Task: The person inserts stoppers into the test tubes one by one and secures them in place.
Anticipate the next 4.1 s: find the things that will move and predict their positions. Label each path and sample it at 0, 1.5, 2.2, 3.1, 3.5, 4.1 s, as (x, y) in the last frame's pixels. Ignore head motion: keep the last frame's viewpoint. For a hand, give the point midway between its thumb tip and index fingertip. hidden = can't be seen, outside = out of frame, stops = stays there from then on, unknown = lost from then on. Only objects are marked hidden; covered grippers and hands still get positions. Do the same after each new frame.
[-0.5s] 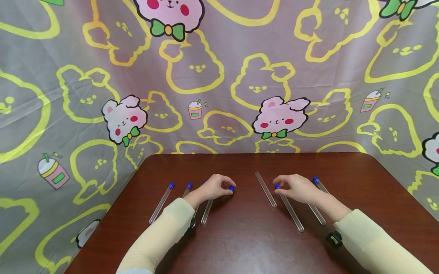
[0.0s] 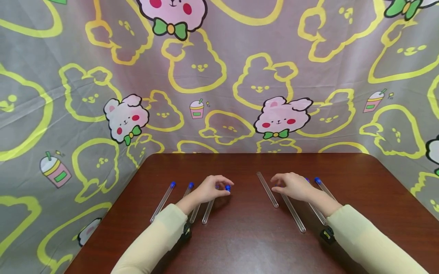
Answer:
blue stopper: (228, 188) (216, 193) (222, 190) (231, 190) (236, 188) (240, 189)
left hand: (231, 190) (216, 194) (222, 191) (230, 191) (235, 188) (239, 190)
right hand: (272, 186) (264, 192) (264, 190) (282, 195) (280, 200) (275, 203)

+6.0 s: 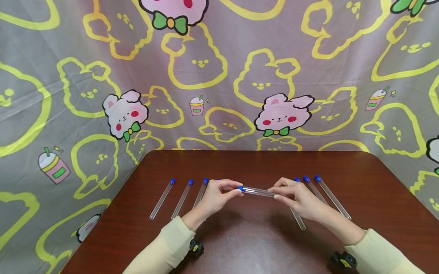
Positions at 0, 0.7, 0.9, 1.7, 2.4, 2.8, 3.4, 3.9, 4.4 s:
blue stopper: (241, 189) (243, 187) (244, 189) (244, 188) (250, 182) (254, 181) (254, 185) (256, 186) (258, 185)
clear test tube: (267, 194) (268, 193) (269, 194) (266, 201) (271, 204) (271, 203) (269, 205) (268, 207) (266, 208)
left hand: (242, 190) (243, 189) (245, 190) (242, 189) (226, 196) (218, 197) (209, 198) (202, 197) (194, 196)
right hand: (271, 196) (272, 195) (273, 197) (268, 206) (267, 202) (268, 201) (265, 204) (264, 203) (261, 201)

